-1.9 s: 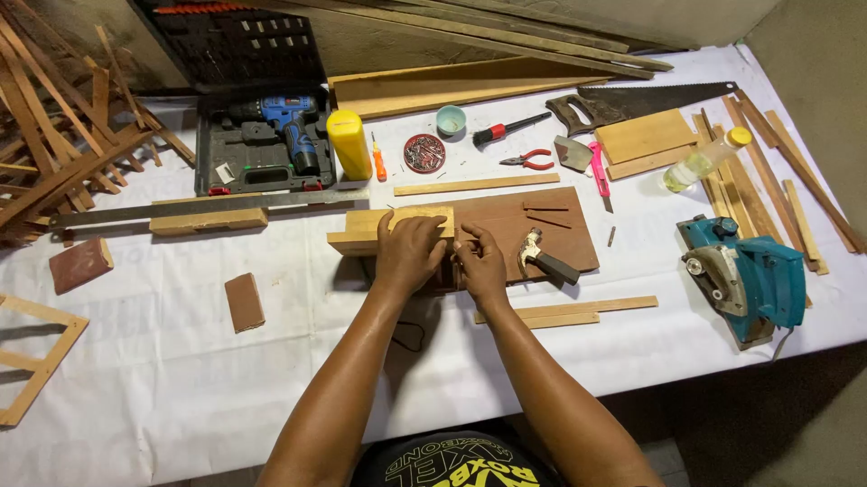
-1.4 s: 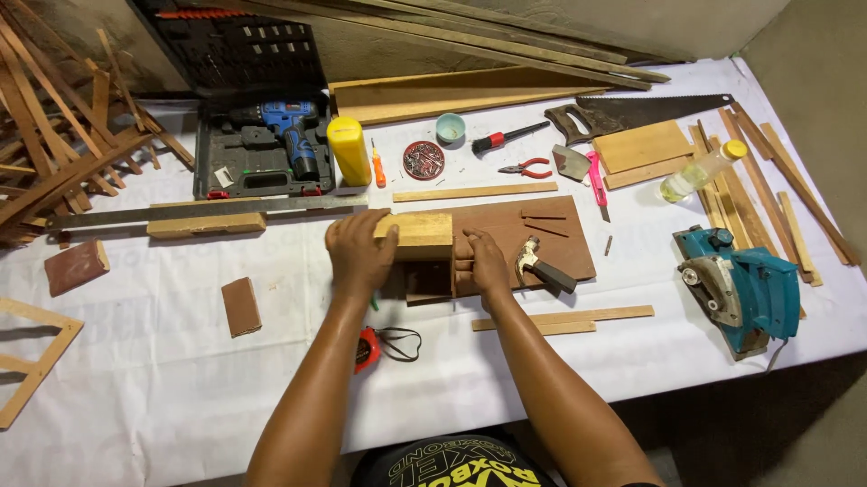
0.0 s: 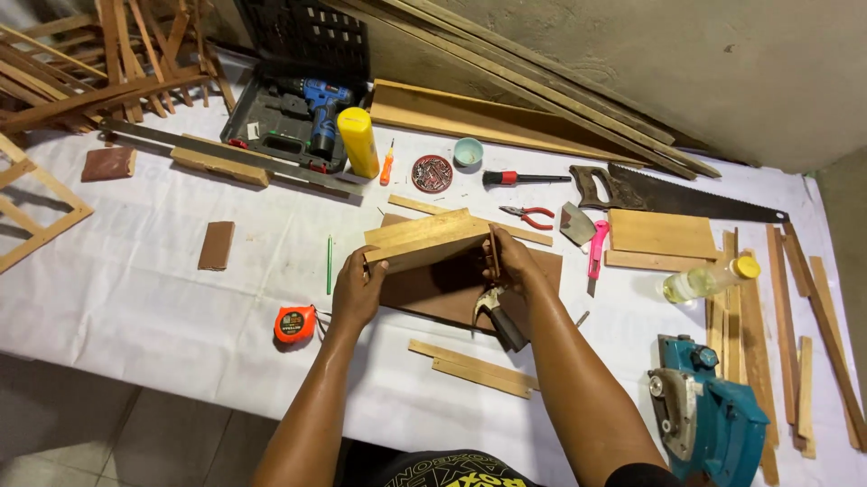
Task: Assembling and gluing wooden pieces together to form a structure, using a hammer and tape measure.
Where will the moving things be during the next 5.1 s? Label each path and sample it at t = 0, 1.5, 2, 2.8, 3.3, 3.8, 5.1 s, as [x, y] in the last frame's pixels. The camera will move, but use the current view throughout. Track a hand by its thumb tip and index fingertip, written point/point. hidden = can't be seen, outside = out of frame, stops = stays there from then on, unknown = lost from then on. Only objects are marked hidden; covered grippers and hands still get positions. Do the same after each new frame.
orange tape measure: [294, 325] [294, 325] [294, 325] [294, 325] [294, 325] [304, 310] [427, 314]
short dark wooden strip: hidden [516, 252] [516, 259] [523, 267] [530, 269] stops
thin dark wooden strip: [526, 272] [526, 272] [517, 276] [506, 281] [502, 268] stops
left hand: [385, 260]/[375, 245] [500, 277]/[489, 262] [503, 284]/[495, 256] [502, 270]/[500, 251] [414, 262]/[413, 243] [300, 295]/[308, 285] [370, 258]/[376, 255]
right hand: [494, 222]/[485, 246] [532, 262]/[530, 257] [521, 272]/[524, 265] [532, 278]/[539, 266] [421, 259]/[423, 243] [308, 332]/[316, 287] [410, 312]/[425, 295]

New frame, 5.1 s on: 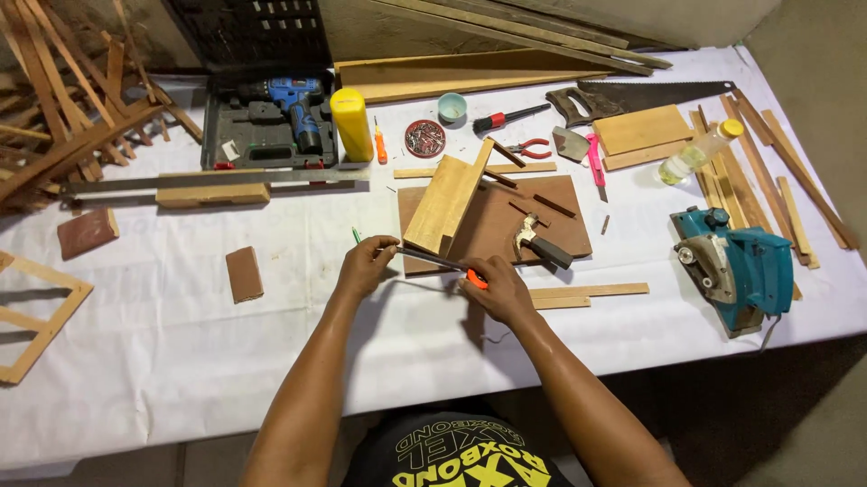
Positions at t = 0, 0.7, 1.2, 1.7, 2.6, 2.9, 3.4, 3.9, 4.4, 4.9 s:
light wooden channel-shaped assembly: [448, 203] [448, 203] [448, 203] [448, 203] [430, 214] [415, 230] [398, 246] [393, 242] [374, 243] [374, 243]
orange tape measure: [475, 280] [471, 283] [460, 283] [394, 312] [376, 316] stops
short dark wooden strip: [554, 206] [554, 206] [554, 206] [554, 206] [554, 206] [554, 206] [554, 206] [554, 206] [533, 203] [532, 192]
left hand: [397, 250]/[399, 246] [398, 240]/[402, 235] [387, 246]/[390, 241] [384, 271]/[384, 255] [413, 251]/[400, 235] [418, 269]/[397, 267] [429, 270]/[418, 278] [446, 261]/[438, 273] [509, 220]/[503, 220] [512, 201]/[497, 193]
right hand: [460, 284]/[465, 265] [452, 285]/[465, 265] [440, 290]/[458, 269] [387, 321]/[398, 293] [447, 261]/[460, 234] [456, 255]/[453, 235] [445, 234]/[431, 219] [451, 233]/[437, 204] [534, 221]/[534, 207] [527, 211]/[523, 207]

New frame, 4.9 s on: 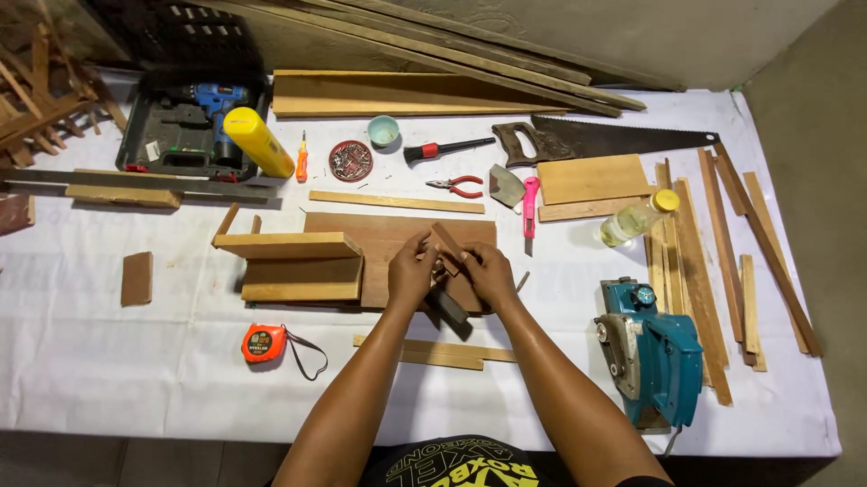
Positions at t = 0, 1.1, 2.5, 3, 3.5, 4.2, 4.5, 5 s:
light wooden channel-shaped assembly: [297, 265] [297, 265] [313, 255] [306, 255] [308, 253] [284, 252] [281, 257] [268, 254]
short dark wooden strip: [448, 243] [382, 249] [389, 225] [397, 236] [386, 244] [360, 243] [370, 240] [336, 220]
left hand: [438, 245]/[429, 231] [380, 264]/[372, 261] [388, 255]/[364, 267] [392, 268]/[376, 261] [374, 282]/[350, 268] [346, 272]/[323, 265] [353, 275]/[337, 274] [340, 255]/[329, 238]
right hand: [463, 255]/[464, 248] [403, 247]/[414, 239] [381, 232]/[389, 226] [388, 241]/[402, 227] [378, 245]/[392, 223] [360, 245]/[369, 239] [374, 239]/[401, 213] [345, 227]/[355, 200]

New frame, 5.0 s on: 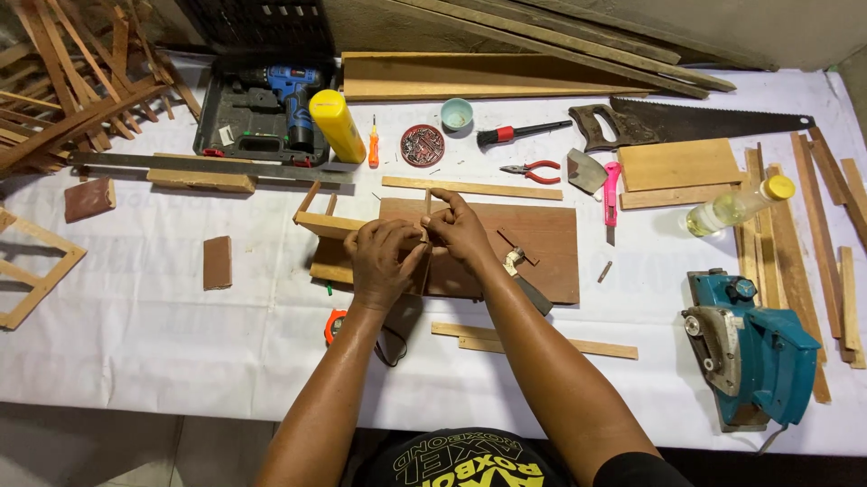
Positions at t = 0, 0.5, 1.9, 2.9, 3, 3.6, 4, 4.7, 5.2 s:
short dark wooden strip: [428, 212] [430, 213] hidden hidden hidden [467, 250] [483, 251] [471, 250] [459, 231]
left hand: [424, 248]/[415, 231] [431, 245]/[420, 232] [411, 159]/[413, 163] [461, 195]/[453, 197] [473, 211]/[465, 214] [471, 271]/[455, 251] [483, 270]/[473, 257] [467, 276]/[461, 258] [452, 264]/[449, 244]
right hand: [424, 220]/[431, 192] [426, 219]/[433, 199] [424, 153]/[427, 150] [467, 196]/[475, 194] [477, 210]/[486, 206] [474, 266]/[477, 260] [482, 269]/[486, 264] [470, 275]/[471, 267] [457, 257]/[458, 255]

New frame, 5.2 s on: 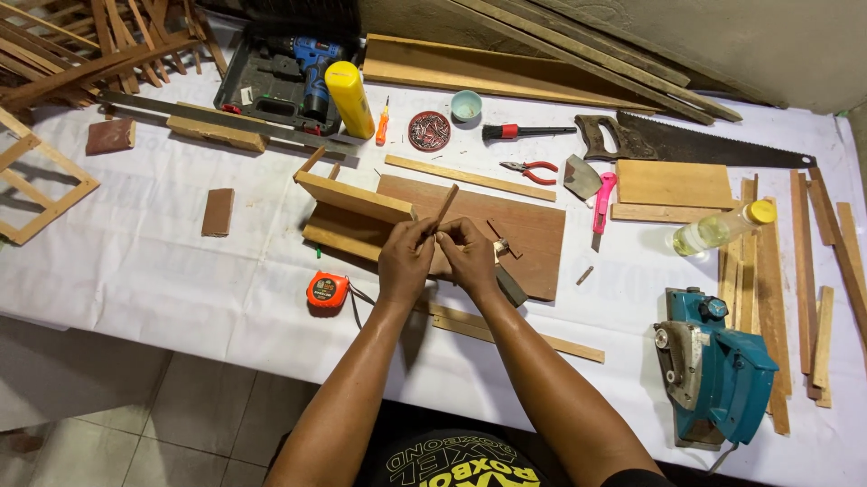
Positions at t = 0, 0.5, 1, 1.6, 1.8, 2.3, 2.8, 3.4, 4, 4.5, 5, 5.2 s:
light wooden channel-shaped assembly: [352, 216] [347, 212] [347, 212] [338, 208] [336, 207] [342, 206] stops
short dark wooden strip: [444, 208] [427, 186] [427, 189] [421, 188] [423, 187] [427, 185] [429, 189] [430, 188] [430, 187] [425, 191] [420, 207] [421, 207]
left hand: [432, 237]/[433, 218] [418, 219]/[418, 200] [413, 216]/[415, 198] [409, 221]/[417, 200] [410, 220]/[419, 199] [414, 219]/[423, 198] [416, 217]/[426, 199] [417, 220]/[430, 198] [417, 219]/[428, 197] [415, 217]/[424, 196] [415, 222]/[424, 204] [416, 221]/[425, 203]
right hand: [439, 233]/[441, 233] [424, 211]/[426, 212] [421, 213]/[425, 213] [421, 214]/[423, 214] [422, 215]/[423, 214] stops

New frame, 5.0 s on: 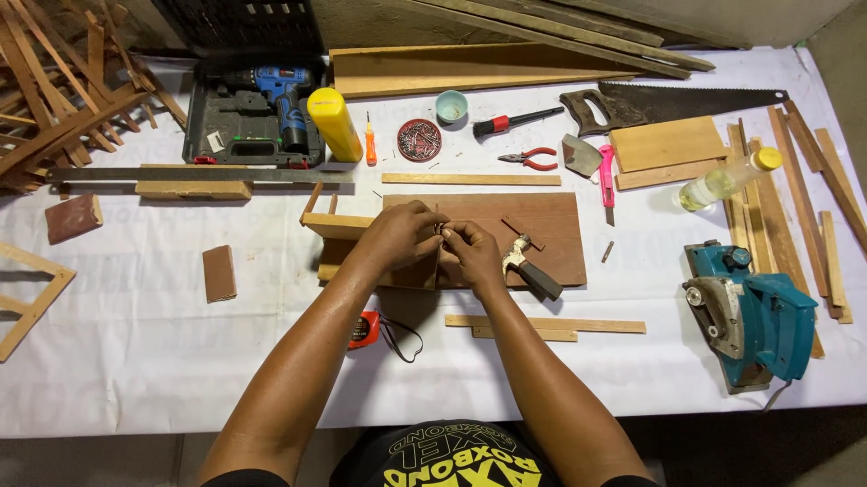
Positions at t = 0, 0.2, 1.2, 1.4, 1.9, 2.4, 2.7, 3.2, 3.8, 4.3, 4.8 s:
light wooden channel-shaped assembly: [359, 243] [360, 244] [361, 241] [376, 244] [377, 245] [365, 245] [361, 244] stops
claw hammer with black handle: [531, 271] [531, 271] [531, 271] [528, 267] [523, 261] [505, 227] [481, 220] [473, 216] stops
short dark wooden strip: [438, 223] [439, 223] [470, 215] [499, 220] [508, 235] [467, 201] [452, 198] [444, 192] [438, 203] stops
left hand: [440, 241]/[443, 220] [441, 240]/[444, 219] [468, 236]/[470, 222] [496, 246]/[499, 233] [511, 262]/[505, 251] [472, 236]/[468, 223] [456, 236]/[454, 222] [446, 239]/[451, 203] [438, 241]/[440, 215] stops
right hand: [445, 232]/[442, 230] [447, 231]/[443, 228] [473, 229]/[470, 227] [499, 240]/[500, 236] [516, 274]/[522, 249] [478, 234]/[485, 234] [454, 224]/[460, 223] stops

